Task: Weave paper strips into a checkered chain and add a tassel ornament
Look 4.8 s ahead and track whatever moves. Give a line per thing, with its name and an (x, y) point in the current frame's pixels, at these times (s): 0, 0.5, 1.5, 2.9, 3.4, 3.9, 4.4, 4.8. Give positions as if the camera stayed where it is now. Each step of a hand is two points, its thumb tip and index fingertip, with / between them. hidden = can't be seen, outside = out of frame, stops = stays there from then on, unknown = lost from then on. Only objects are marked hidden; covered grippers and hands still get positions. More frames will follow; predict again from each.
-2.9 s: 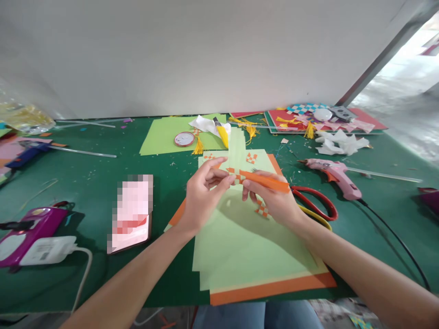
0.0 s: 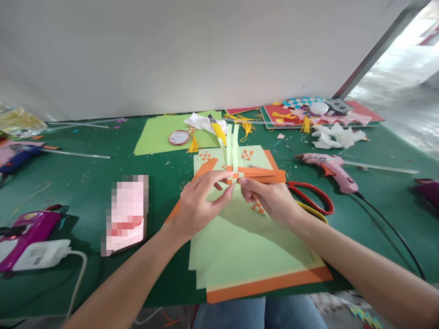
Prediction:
orange and pale green woven paper strips: (237, 175) (237, 175) (227, 182) (231, 176) (230, 178) (239, 190) stops
left hand: (230, 186)/(234, 177) (230, 186)/(233, 176) (223, 172)/(209, 151) (230, 176)/(209, 148) (235, 180)/(220, 154) (244, 195)/(232, 166) (240, 191)/(236, 184) (242, 190)/(236, 180)
right hand: (240, 178)/(250, 195) (240, 178)/(251, 196) (232, 187)/(245, 200) (235, 183)/(239, 186) (248, 172)/(245, 173) (240, 189)/(250, 194) stops

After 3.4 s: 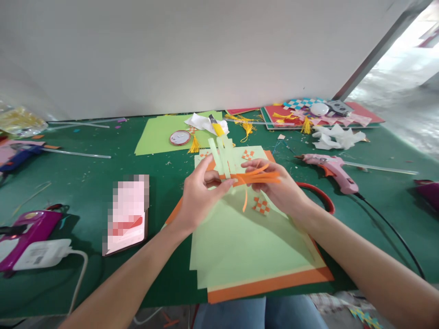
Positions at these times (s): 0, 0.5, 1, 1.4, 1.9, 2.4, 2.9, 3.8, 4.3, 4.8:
orange and pale green woven paper strips: (231, 178) (240, 190) (241, 190) (240, 192) (236, 189) (240, 192) (239, 191) (239, 183) stops
left hand: (236, 180)/(221, 155) (245, 195)/(233, 166) (241, 191)/(237, 185) (243, 190)/(237, 180) (238, 183)/(227, 168) (243, 189)/(234, 170) (242, 187)/(232, 168) (232, 175)/(236, 177) (232, 177)/(236, 172) (232, 178)/(235, 172)
right hand: (249, 172)/(246, 173) (241, 189)/(251, 194) (241, 188)/(248, 192) (240, 187)/(248, 193) (240, 195)/(243, 191) (241, 188)/(251, 192) (239, 185)/(251, 192) (243, 178)/(251, 186) (242, 178)/(246, 185) (242, 179)/(245, 184)

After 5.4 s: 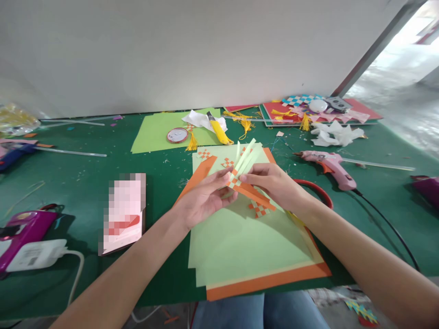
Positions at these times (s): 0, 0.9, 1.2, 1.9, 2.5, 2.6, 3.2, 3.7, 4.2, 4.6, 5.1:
left hand: (230, 174)/(233, 170) (238, 180)/(232, 174) (241, 185)/(235, 177) (241, 187)/(238, 178) (244, 195)/(236, 186) (244, 195)/(235, 186) (237, 182)/(229, 170) (240, 185)/(231, 173) (241, 188)/(233, 185) (240, 186)/(230, 192) (238, 186)/(230, 186)
right hand: (239, 177)/(243, 183) (239, 174)/(244, 179) (239, 177)/(239, 179) (243, 175)/(243, 181) (241, 179)/(245, 185) (242, 179)/(244, 185) (242, 180)/(249, 187) (240, 181)/(248, 187) (243, 174)/(253, 183) (241, 176)/(249, 184) (242, 178)/(245, 185)

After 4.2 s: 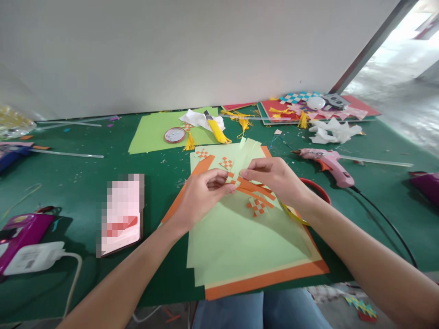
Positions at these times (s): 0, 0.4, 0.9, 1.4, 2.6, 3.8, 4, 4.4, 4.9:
orange and pale green woven paper strips: (237, 179) (236, 179) (235, 178) (235, 179) (242, 189) (234, 180) stops
left hand: (239, 187)/(230, 185) (237, 186)/(227, 191) (236, 186)/(228, 185) (237, 185)/(229, 182) (248, 201)/(233, 186) (230, 176)/(223, 171) stops
right hand: (240, 173)/(250, 182) (238, 175)/(247, 183) (239, 177)/(243, 184) (240, 179)/(243, 185) (240, 182)/(252, 186) (239, 181)/(244, 188) (237, 182)/(242, 188) (238, 182)/(238, 185) (237, 183)/(243, 189)

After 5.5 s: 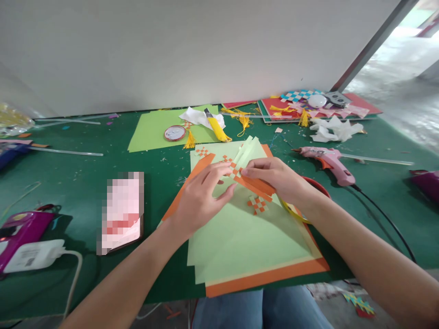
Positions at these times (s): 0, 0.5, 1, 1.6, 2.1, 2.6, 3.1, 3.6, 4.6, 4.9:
left hand: (231, 186)/(233, 176) (231, 185)/(235, 176) (231, 185)/(237, 172) (233, 181)/(231, 165) (236, 177)/(235, 188) (232, 174)/(231, 186) (231, 175)/(228, 186) (230, 176)/(225, 187) (233, 178)/(228, 189) (235, 179)/(229, 189)
right hand: (240, 173)/(249, 181) (241, 171)/(249, 182) (242, 169)/(262, 179) (242, 166)/(264, 177) (241, 170)/(255, 182) (240, 174)/(244, 182) (239, 175)/(243, 180) (236, 184)/(245, 189) (239, 173)/(242, 181) (237, 176)/(241, 181)

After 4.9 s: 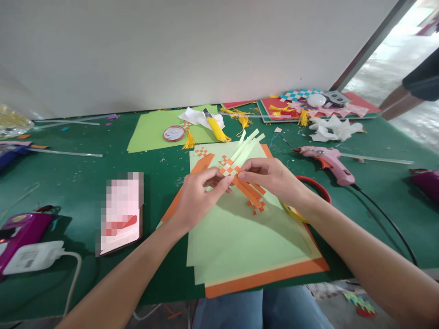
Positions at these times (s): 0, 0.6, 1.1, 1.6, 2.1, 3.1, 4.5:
left hand: (234, 179)/(228, 190) (235, 181)/(231, 190) (231, 182)/(233, 173) (228, 181)/(234, 177) (225, 181)/(232, 177) (232, 180)/(230, 193) (235, 180)/(227, 193)

